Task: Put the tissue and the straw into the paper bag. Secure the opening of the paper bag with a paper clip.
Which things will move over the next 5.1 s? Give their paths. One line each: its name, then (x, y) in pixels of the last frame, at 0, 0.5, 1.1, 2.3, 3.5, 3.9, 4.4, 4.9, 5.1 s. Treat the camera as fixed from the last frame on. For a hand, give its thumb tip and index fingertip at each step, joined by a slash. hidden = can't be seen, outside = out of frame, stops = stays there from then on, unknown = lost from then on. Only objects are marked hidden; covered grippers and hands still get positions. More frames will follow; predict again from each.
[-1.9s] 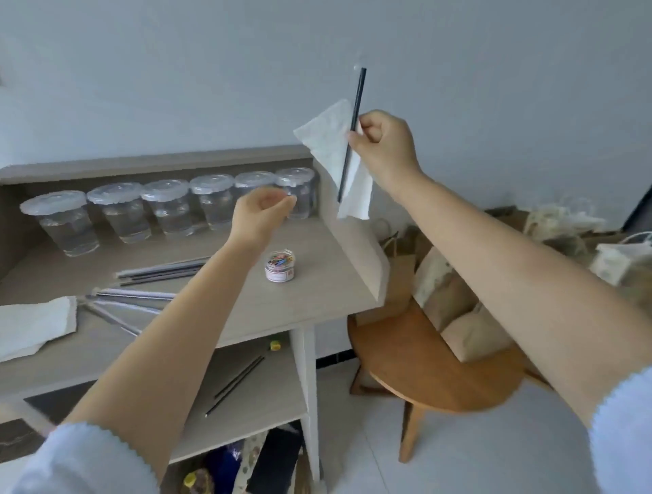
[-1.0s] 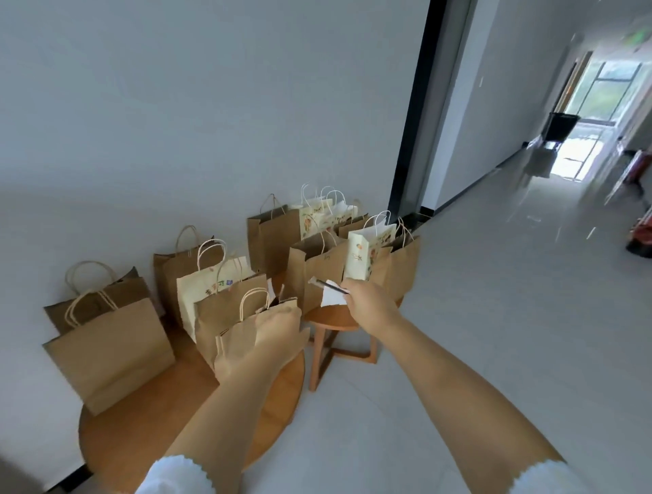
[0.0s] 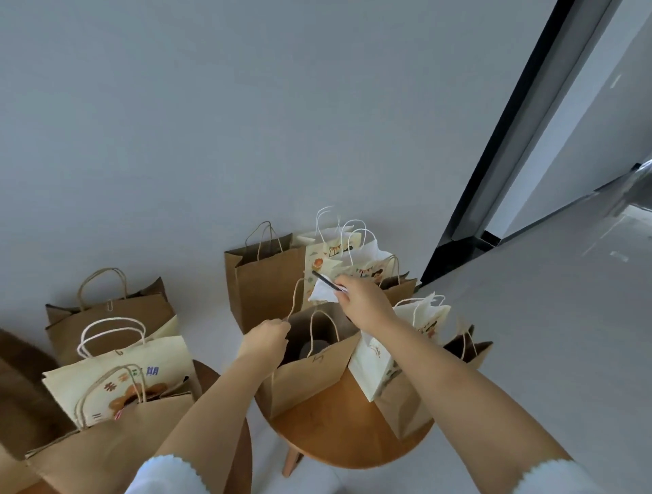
white tissue and wrapped black straw: (325, 286) (313, 280) (301, 327) hidden hidden hidden hidden hidden hidden
left hand: (286, 337)/(292, 324) (308, 360)/(279, 321) (306, 358)/(277, 319) (136, 321)/(100, 327) unknown
right hand: (335, 289)/(332, 278) (323, 280)/(318, 274) (318, 324)/(306, 319) (159, 311)/(147, 288) unknown

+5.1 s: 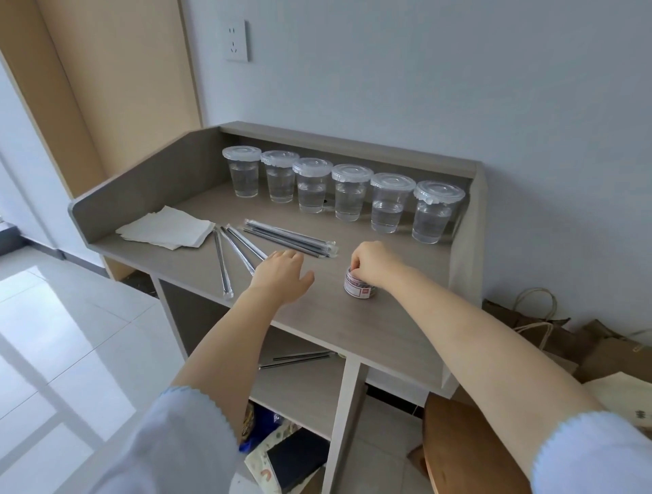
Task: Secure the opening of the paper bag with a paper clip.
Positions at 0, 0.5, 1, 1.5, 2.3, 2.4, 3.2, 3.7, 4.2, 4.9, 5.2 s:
blue paper clip: hidden hidden hidden (362, 257) (435, 216) (474, 216) outside outside outside hidden hidden
left hand: (311, 267)/(296, 262) (312, 264)/(296, 260) (315, 263)/(299, 260) (315, 259)/(299, 258) (422, 217)/(416, 226) (455, 212)/(448, 224) outside outside outside outside outside
right hand: (356, 271)/(351, 275) (364, 270)/(360, 271) (361, 277)/(361, 274) (364, 252)/(364, 256) (439, 222)/(435, 221) (474, 215)/(472, 215) outside outside outside outside outside

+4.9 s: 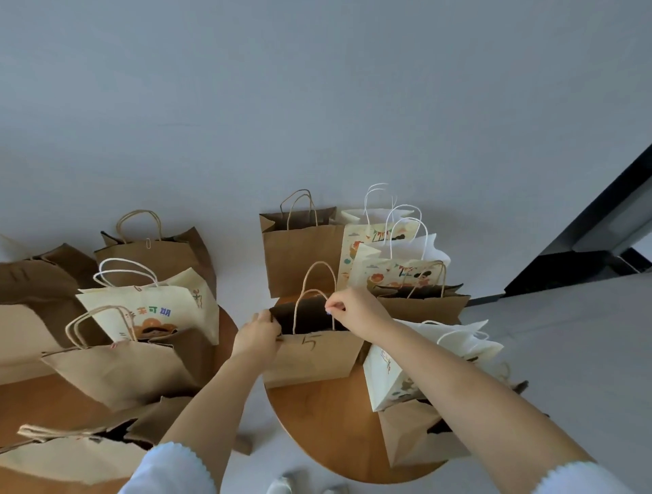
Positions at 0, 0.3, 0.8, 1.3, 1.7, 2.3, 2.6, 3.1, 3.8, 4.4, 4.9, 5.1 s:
left hand: (280, 332)/(278, 322) (283, 329)/(283, 327) (308, 328)/(301, 321) (311, 323)/(302, 326) (309, 321)/(301, 325) (308, 318)/(299, 326) (311, 316)/(298, 324) (309, 318)/(305, 321) (305, 315)/(304, 318) (305, 312)/(303, 319) (288, 329)/(282, 317) (280, 331)/(277, 325)
right hand: (329, 305)/(323, 305) (328, 308)/(323, 307) (328, 312)/(323, 309) (321, 312)/(316, 307) (320, 312)/(315, 312) (320, 313)/(314, 315) (320, 310)/(316, 312) (319, 307)/(314, 310) (319, 315)/(314, 311) (313, 325)/(307, 308) (339, 328)/(352, 317) (345, 328)/(340, 314)

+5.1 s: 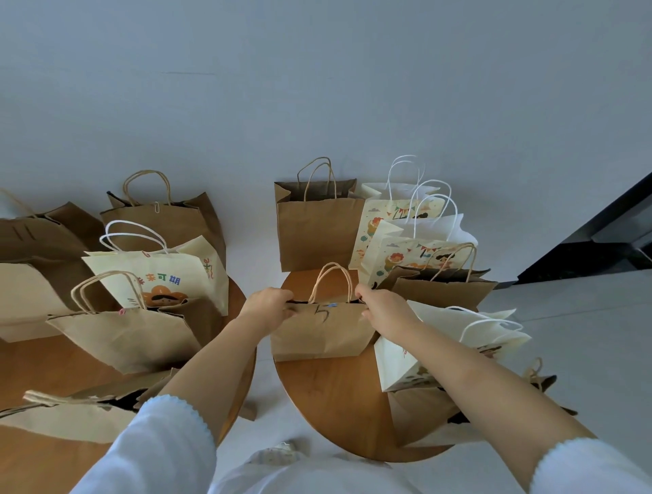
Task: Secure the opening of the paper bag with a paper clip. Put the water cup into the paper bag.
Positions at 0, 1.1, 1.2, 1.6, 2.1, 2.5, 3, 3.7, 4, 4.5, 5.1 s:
brown paper bag marked 5: (323, 330) (312, 252) (301, 224) (138, 160) outside outside outside (17, 362) (25, 364) (13, 362) (13, 362)
blue paper clip: (332, 305) (328, 202) (314, 164) (43, 21) outside outside outside outside outside outside hidden
left hand: (294, 307)/(292, 301) (274, 208)/(257, 220) (254, 175)/(233, 185) outside outside outside outside outside outside outside unknown
right hand: (364, 308)/(359, 294) (364, 209)/(382, 208) (356, 168)/(372, 168) (169, 32)/(197, 44) outside outside outside outside outside outside unknown

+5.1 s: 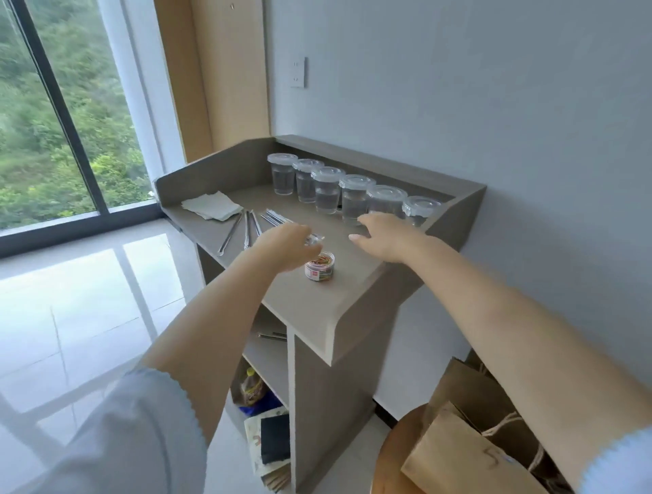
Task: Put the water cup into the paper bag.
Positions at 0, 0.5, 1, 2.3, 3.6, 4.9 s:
clear lidded water cup: (419, 213) (419, 213) (419, 213) (419, 226) (391, 304) hidden
left hand: (319, 241)/(306, 236) (207, 257)/(203, 257) (280, 224)/(277, 220) (344, 212)/(338, 213) (342, 273)/(380, 261) unknown
right hand: (350, 232)/(361, 225) (249, 256)/(270, 248) (321, 224)/(341, 218) (401, 219)/(429, 196) (340, 265)/(422, 224) unknown

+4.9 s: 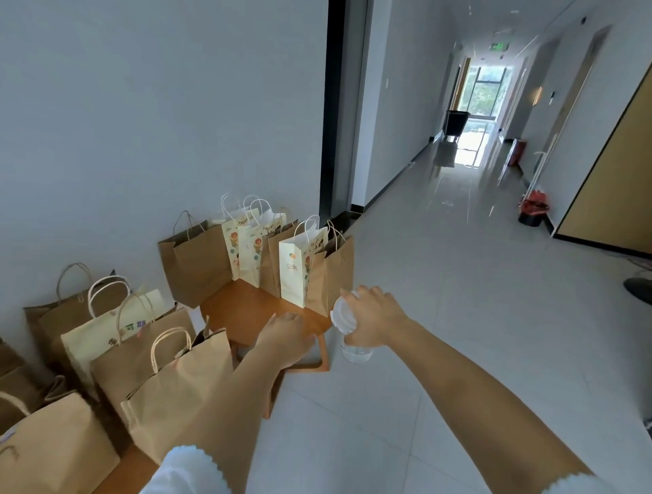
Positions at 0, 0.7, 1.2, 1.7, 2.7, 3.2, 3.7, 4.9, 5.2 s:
clear lidded water cup: (352, 330) (286, 239) (259, 227) (225, 223) (227, 218) (246, 209) (251, 206) (242, 229) (244, 237)
plain brown paper bag: (196, 265) (196, 265) (196, 265) (196, 265) (203, 264) (226, 277) (240, 288) stops
left hand: (313, 331)/(303, 316) (256, 247)/(244, 249) (227, 255)/(214, 261) (191, 246)/(181, 250) (182, 249)/(184, 253) (203, 262)/(204, 267) (216, 273)/(215, 272) (246, 267)/(214, 256) (250, 270)/(219, 257)
right hand: (341, 333)/(341, 288) (283, 245)/(270, 218) (255, 235)/(239, 215) (224, 230)/(210, 213) (228, 227)/(213, 211) (246, 216)/(232, 198) (249, 214)/(236, 195) (253, 240)/(224, 231) (253, 245)/(224, 242)

